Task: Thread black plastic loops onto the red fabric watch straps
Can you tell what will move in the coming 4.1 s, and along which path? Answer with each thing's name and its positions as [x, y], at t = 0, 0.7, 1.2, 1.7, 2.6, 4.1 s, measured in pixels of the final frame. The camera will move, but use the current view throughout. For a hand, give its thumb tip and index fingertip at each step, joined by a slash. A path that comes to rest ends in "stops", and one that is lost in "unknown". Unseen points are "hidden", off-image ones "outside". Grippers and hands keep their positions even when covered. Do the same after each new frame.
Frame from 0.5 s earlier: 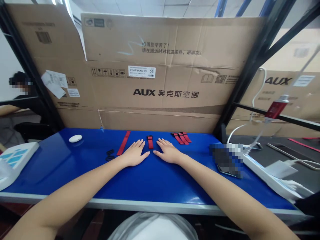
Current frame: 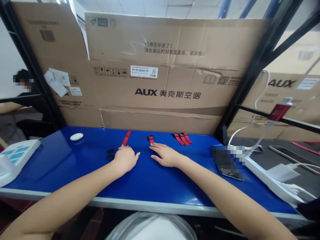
red strap with black loops: [151, 141] [177, 139] stops
long red fabric strap: [126, 141] [161, 152] [165, 151] [165, 152] [148, 146] [149, 145]
black plastic loop: [110, 152] [110, 152] [114, 150] [137, 146] [144, 142] [141, 144]
left hand: [140, 152]/[130, 146] [148, 156]/[154, 151] [114, 159]/[117, 152] [138, 148]/[137, 146] [144, 145]/[146, 140] [143, 144]/[141, 141]
right hand: [152, 156]/[149, 147] [159, 154]/[157, 148] [166, 151]/[163, 152] [155, 154]/[156, 152] [150, 144]/[149, 144] [150, 144]/[151, 143]

